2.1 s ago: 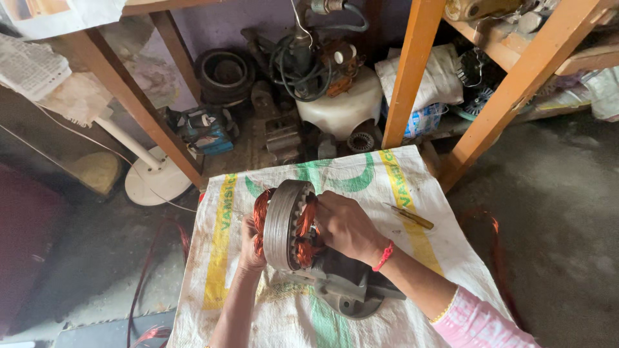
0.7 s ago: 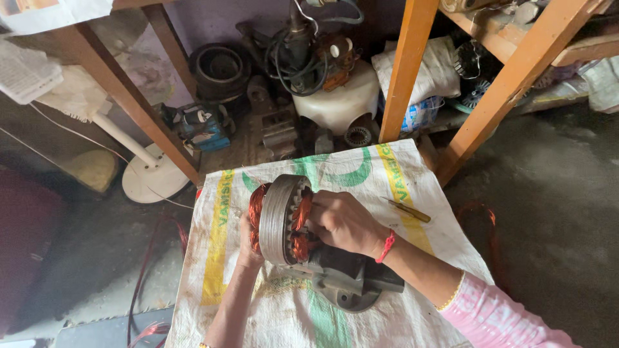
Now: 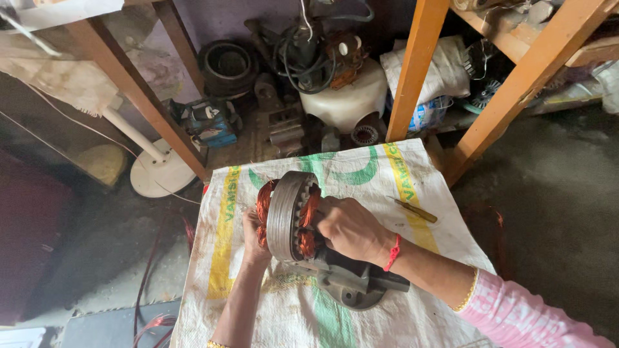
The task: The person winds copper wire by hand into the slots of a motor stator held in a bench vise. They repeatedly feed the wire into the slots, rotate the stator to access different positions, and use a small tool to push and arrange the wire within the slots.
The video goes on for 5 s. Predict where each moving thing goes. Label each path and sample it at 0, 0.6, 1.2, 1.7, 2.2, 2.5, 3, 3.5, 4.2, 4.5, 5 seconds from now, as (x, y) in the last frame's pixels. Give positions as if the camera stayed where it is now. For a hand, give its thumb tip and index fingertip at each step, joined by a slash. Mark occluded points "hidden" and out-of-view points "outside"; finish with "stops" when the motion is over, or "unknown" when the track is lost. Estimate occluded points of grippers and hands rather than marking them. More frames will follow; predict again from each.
small yellowish pushing tool: hidden (325, 209) (323, 211) (322, 212) (324, 209) (323, 210) (322, 212) (320, 214) (349, 201) (337, 216) (338, 213)
left hand: (282, 220)/(279, 213) (274, 213)/(277, 211) (282, 218)/(284, 209) (276, 215)/(278, 208) (279, 216)/(283, 213) (277, 215)/(280, 208) (285, 225)/(287, 214) (270, 211)/(278, 208) (280, 218)/(278, 212) (284, 221)/(286, 219) (286, 218)/(282, 210)
right hand: (328, 231)/(340, 234) (336, 212)/(332, 210) (320, 220)/(316, 210) (345, 229)/(333, 218) (348, 220)/(332, 211) (326, 217)/(316, 206) (324, 229)/(322, 220) (343, 226)/(324, 213) (353, 206)/(344, 198) (321, 216)/(326, 212) (326, 216)/(328, 218)

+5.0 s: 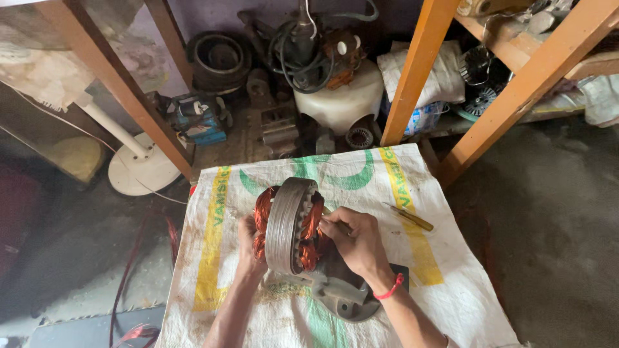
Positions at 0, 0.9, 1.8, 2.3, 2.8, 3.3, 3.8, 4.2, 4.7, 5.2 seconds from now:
motor stator with copper windings: (288, 226) (277, 223) stops
small yellowish pushing tool: (335, 221) (314, 227) hidden hidden hidden hidden hidden (320, 221) hidden hidden
left hand: (279, 224)/(274, 216) (259, 214)/(265, 215) (271, 222)/(270, 214) (274, 226)/(275, 221) (273, 223)/(275, 221) (273, 228)/(274, 218) (267, 218)/(270, 218) (269, 219)/(272, 216) (269, 217)/(271, 211) (274, 219)/(275, 214)
right hand: (322, 225)/(325, 227) (316, 230)/(314, 224) (310, 235)/(310, 229) (330, 240)/(329, 229) (325, 234)/(323, 228) (306, 242)/(309, 231) (319, 243)/(323, 237) (330, 235)/(326, 230) (317, 221)/(316, 220) (315, 237)/(315, 229)

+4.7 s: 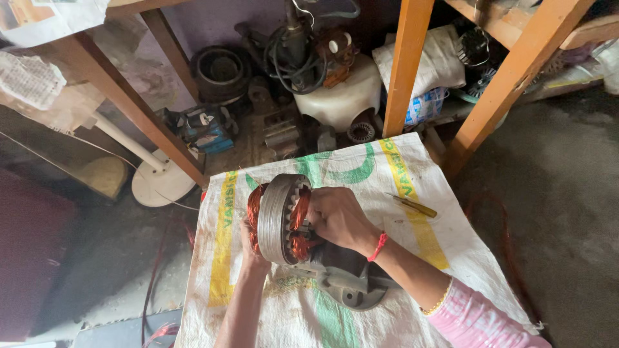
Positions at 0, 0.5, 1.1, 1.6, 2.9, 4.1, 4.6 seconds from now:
small yellowish pushing tool: hidden hidden (311, 215) (314, 212) hidden (282, 217) (250, 215)
left hand: (272, 215)/(273, 209) (277, 217)/(278, 211) (277, 218)/(278, 216) (264, 211)/(271, 213) (269, 216)/(272, 216) (281, 225)/(283, 220) (281, 222)/(281, 214)
right hand: (315, 214)/(313, 213) (314, 230)/(314, 222) (326, 223)/(318, 216) (326, 220)/(322, 215) (327, 231)/(319, 220) (284, 218)/(288, 215) (258, 220)/(258, 214)

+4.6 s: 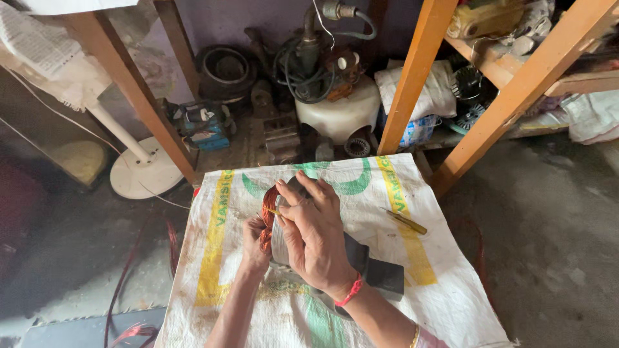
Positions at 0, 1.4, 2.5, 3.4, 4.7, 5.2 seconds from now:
small yellowish pushing tool: (276, 212) hidden (332, 219) (337, 224) (326, 227) (324, 220)
left hand: (284, 225)/(285, 217) (313, 225)/(319, 190) (268, 199)/(277, 199) (282, 213)/(279, 198) (282, 213)/(281, 202) (282, 217)/(280, 211)
right hand: (282, 217)/(283, 211) (332, 229)/(322, 214) (321, 223)/(326, 220) (323, 228)/(326, 223) (322, 232)/(324, 225) (320, 225)/(326, 225)

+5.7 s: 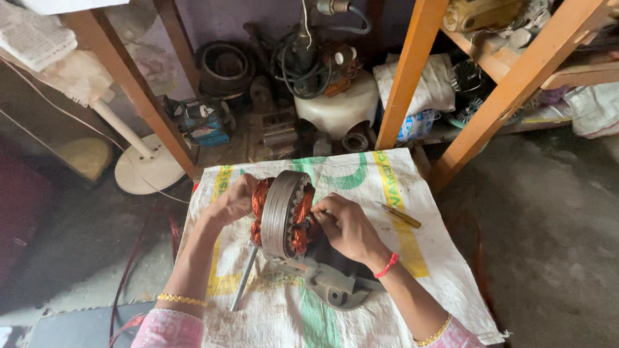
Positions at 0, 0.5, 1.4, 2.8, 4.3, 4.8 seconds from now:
right hand: (323, 216)/(317, 209) (321, 214)/(320, 206) (313, 226)/(307, 214) (308, 207)/(308, 204) (325, 212)/(321, 206) (311, 218)/(302, 206)

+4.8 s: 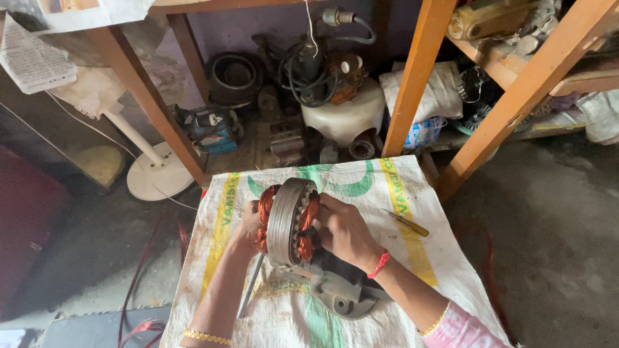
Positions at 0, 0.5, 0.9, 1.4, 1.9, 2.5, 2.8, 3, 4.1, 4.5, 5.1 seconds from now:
motor stator with copper windings: (289, 221) (291, 221) (291, 221) (290, 221) (291, 219) (293, 215) (290, 209) (296, 210) (295, 228) (294, 216) (289, 215)
small yellowish pushing tool: hidden hidden hidden hidden hidden (326, 219) hidden hidden (348, 222) (352, 231) hidden
grey metal bench vise: (341, 283) (341, 283) (341, 283) (341, 283) (341, 283) (341, 283) (341, 283) (341, 283) (337, 276) (332, 277) (328, 284)
left hand: (279, 207)/(267, 203) (278, 205)/(270, 203) (280, 205)/(270, 203) (279, 204)/(269, 203) (279, 207)/(277, 202) (278, 205)/(271, 198) (282, 201)/(280, 200) (281, 200)/(278, 199) (262, 244)/(262, 231) (265, 218)/(274, 212) (275, 201)/(269, 192)
right hand: (315, 223)/(307, 211) (318, 232)/(303, 208) (320, 227)/(304, 211) (318, 232)/(304, 213) (321, 232)/(314, 219) (337, 234)/(330, 223) (336, 235)/(327, 226) (337, 228)/(331, 226) (351, 226)/(348, 232) (351, 229)/(347, 232) (314, 216)/(312, 210)

